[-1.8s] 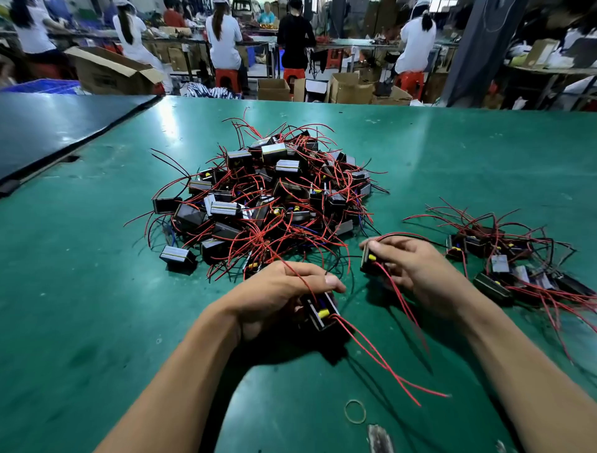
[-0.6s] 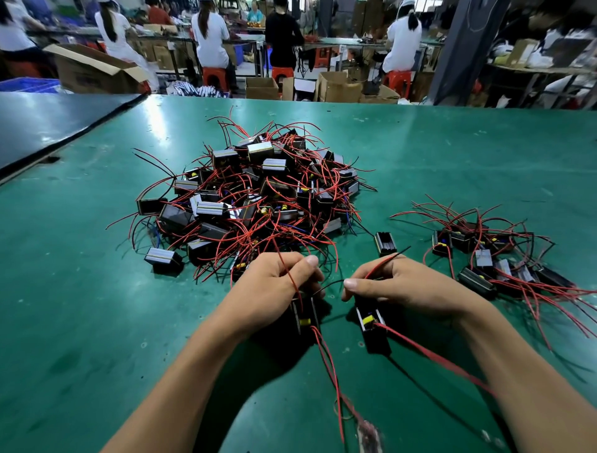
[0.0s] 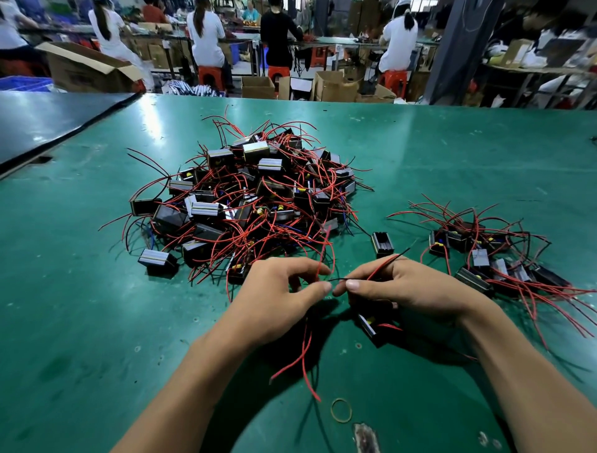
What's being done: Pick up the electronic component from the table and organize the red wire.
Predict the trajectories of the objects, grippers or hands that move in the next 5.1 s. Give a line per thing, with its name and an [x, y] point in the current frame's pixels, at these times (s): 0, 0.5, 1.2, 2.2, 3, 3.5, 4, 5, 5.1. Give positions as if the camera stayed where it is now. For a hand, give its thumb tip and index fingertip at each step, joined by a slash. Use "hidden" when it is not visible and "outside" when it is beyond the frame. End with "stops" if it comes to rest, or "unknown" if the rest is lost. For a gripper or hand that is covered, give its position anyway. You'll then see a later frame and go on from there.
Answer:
black electronic module with red wires: [369, 323] [358, 304] [354, 327] [342, 319] [343, 318] [328, 308] [330, 306] [329, 299] [331, 300]
left hand: [329, 282]/[331, 276] [321, 271]/[327, 273] [317, 277]/[332, 268] [309, 270]/[313, 261] [333, 281]/[325, 282] [323, 271]/[320, 276] [325, 273]/[323, 271] [318, 256]/[325, 255] [317, 256]/[326, 257]
right hand: [345, 284]/[334, 291] [356, 271]/[352, 265] [340, 279]/[342, 282] [339, 271]/[334, 278] [328, 271]/[330, 278] [334, 258]/[342, 272] [337, 256]/[335, 257] [342, 248]/[334, 254] [343, 248]/[334, 255]

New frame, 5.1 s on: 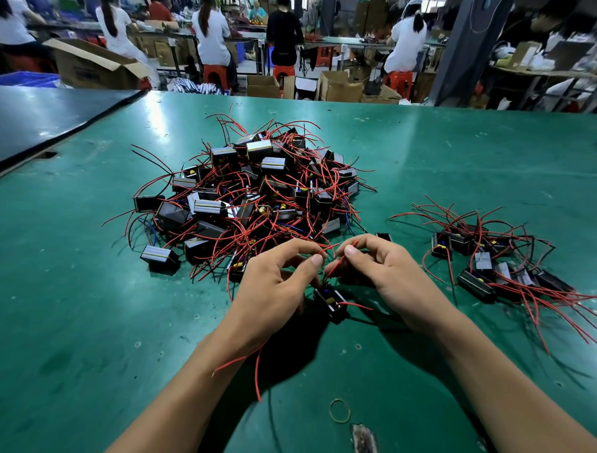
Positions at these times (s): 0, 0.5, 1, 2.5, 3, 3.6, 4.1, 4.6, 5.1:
black electronic module with red wires: [330, 301] [345, 318] [347, 319] [353, 315] [352, 313] [350, 314] [351, 316] [353, 321] [353, 321]
left hand: [317, 256]/[326, 257] [309, 254]/[323, 239] [312, 256]/[328, 249] [324, 257]/[328, 250] [320, 251]/[326, 248] [322, 256]/[326, 252] [326, 258]/[328, 258] [326, 264]/[327, 256] [323, 261]/[324, 261]
right hand: [344, 248]/[335, 255] [333, 259]/[324, 261] [330, 262]/[320, 262] [330, 265]/[320, 263] [329, 264]/[320, 261] [329, 263]/[320, 266] [332, 266]/[322, 266] [331, 252]/[335, 269] [331, 259]/[329, 252]

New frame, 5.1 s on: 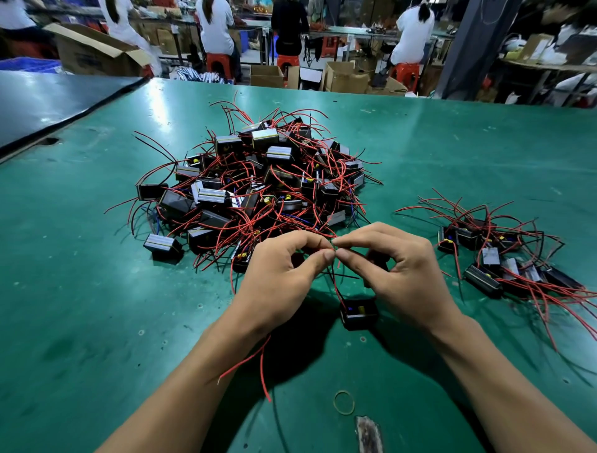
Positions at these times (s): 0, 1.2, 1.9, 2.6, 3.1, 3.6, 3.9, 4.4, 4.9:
black electronic module with red wires: hidden hidden hidden [282, 302] [276, 324] [276, 324] [275, 317] [271, 313] [274, 312]
black electronic module with red wires: [359, 313] [358, 313] [362, 319] [363, 328] [365, 336] [363, 337] [360, 333] stops
left hand: [329, 252]/[330, 252] [326, 251]/[329, 251] [331, 259]/[333, 254] [317, 274]/[316, 268] [324, 299]/[326, 291] [310, 279]/[311, 274] [312, 264]/[321, 262] [303, 248]/[307, 253] [307, 249]/[319, 245]
right hand: [338, 250]/[336, 243] [336, 255]/[332, 244] [337, 255]/[341, 264] [349, 264]/[344, 262] [329, 272]/[324, 255] [327, 268]/[324, 240] [335, 259]/[327, 237] [334, 256]/[331, 246] [334, 258]/[330, 240]

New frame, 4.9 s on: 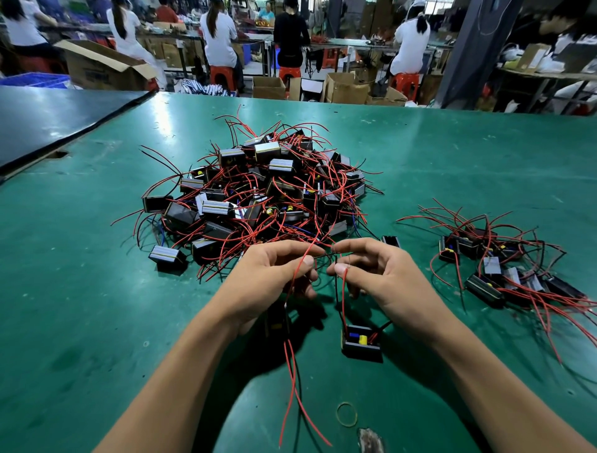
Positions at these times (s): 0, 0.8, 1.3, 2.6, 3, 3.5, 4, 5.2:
black electronic module with red wires: [276, 322] [283, 334] [281, 333] [279, 341] [277, 340] [279, 345] [277, 338] [279, 335]
black electronic module with red wires: [361, 342] [359, 338] [359, 342] [356, 346] [357, 350] [358, 357] [356, 355] [353, 356]
left hand: [309, 260]/[321, 256] [334, 256]/[335, 256] [330, 259]/[333, 263] [326, 262]/[325, 265] [328, 268]/[330, 267] [332, 271]/[333, 268] [327, 267]/[329, 270] [315, 262]/[322, 260]
right hand: [335, 268]/[332, 251] [334, 265]/[334, 252] [338, 264]/[329, 236] [337, 267]/[333, 268] [334, 272]/[331, 259] [334, 264]/[336, 275] [335, 269]/[334, 265] [340, 296]/[340, 301]

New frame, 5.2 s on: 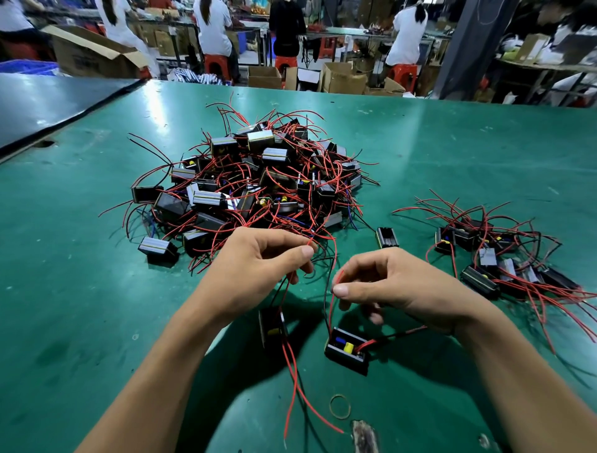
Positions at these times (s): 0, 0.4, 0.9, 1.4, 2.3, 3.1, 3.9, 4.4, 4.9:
black electronic module with red wires: [347, 348] [341, 336] [342, 337] [342, 337] [334, 334] stops
left hand: [309, 253]/[316, 251] [317, 256]/[323, 255] [318, 262]/[327, 262] [321, 261]/[330, 262] [320, 260]/[325, 261] [323, 260]/[329, 261] [323, 261]/[326, 267] [321, 260]/[325, 264] [322, 259]/[325, 262]
right hand: [334, 288]/[334, 293] [330, 270]/[324, 278] [326, 268]/[336, 271] [332, 262]/[331, 247] [331, 247]/[329, 252] [330, 250]/[329, 253] [333, 259]/[331, 253] [333, 257]/[326, 248] [329, 259]/[334, 264]

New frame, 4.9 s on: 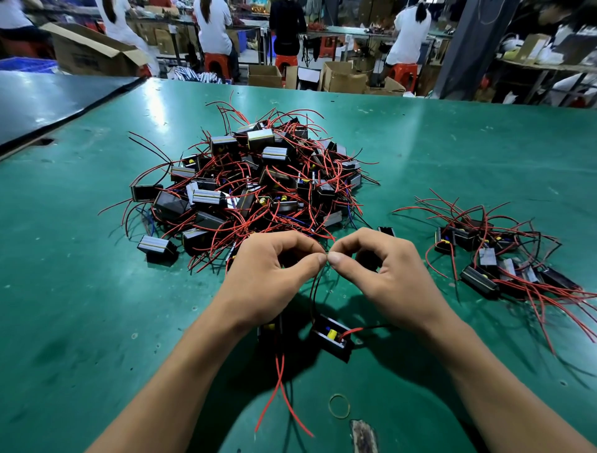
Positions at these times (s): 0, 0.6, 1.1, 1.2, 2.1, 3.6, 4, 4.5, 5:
black electronic module with red wires: [270, 333] [269, 332] [269, 332] [270, 333] [271, 329] [270, 322] [271, 312] [285, 321] [331, 301]
black electronic module with red wires: [332, 336] [326, 331] [326, 333] [326, 334] [321, 332] [316, 338] [312, 333] [310, 327] [353, 316]
left hand: [322, 257]/[325, 261] [311, 250]/[314, 256] [321, 255]/[325, 256] [320, 255]/[325, 258] [321, 254]/[326, 257] [311, 238]/[316, 247] [291, 237]/[288, 262] [287, 225]/[304, 253] [282, 222]/[300, 248]
right hand: [329, 258]/[333, 263] [324, 266]/[320, 258] [329, 258]/[328, 250] [331, 257]/[328, 250] [329, 250]/[333, 260] [344, 245]/[340, 254] [285, 293]/[280, 279] [270, 331]/[278, 316] [323, 290]/[330, 276]

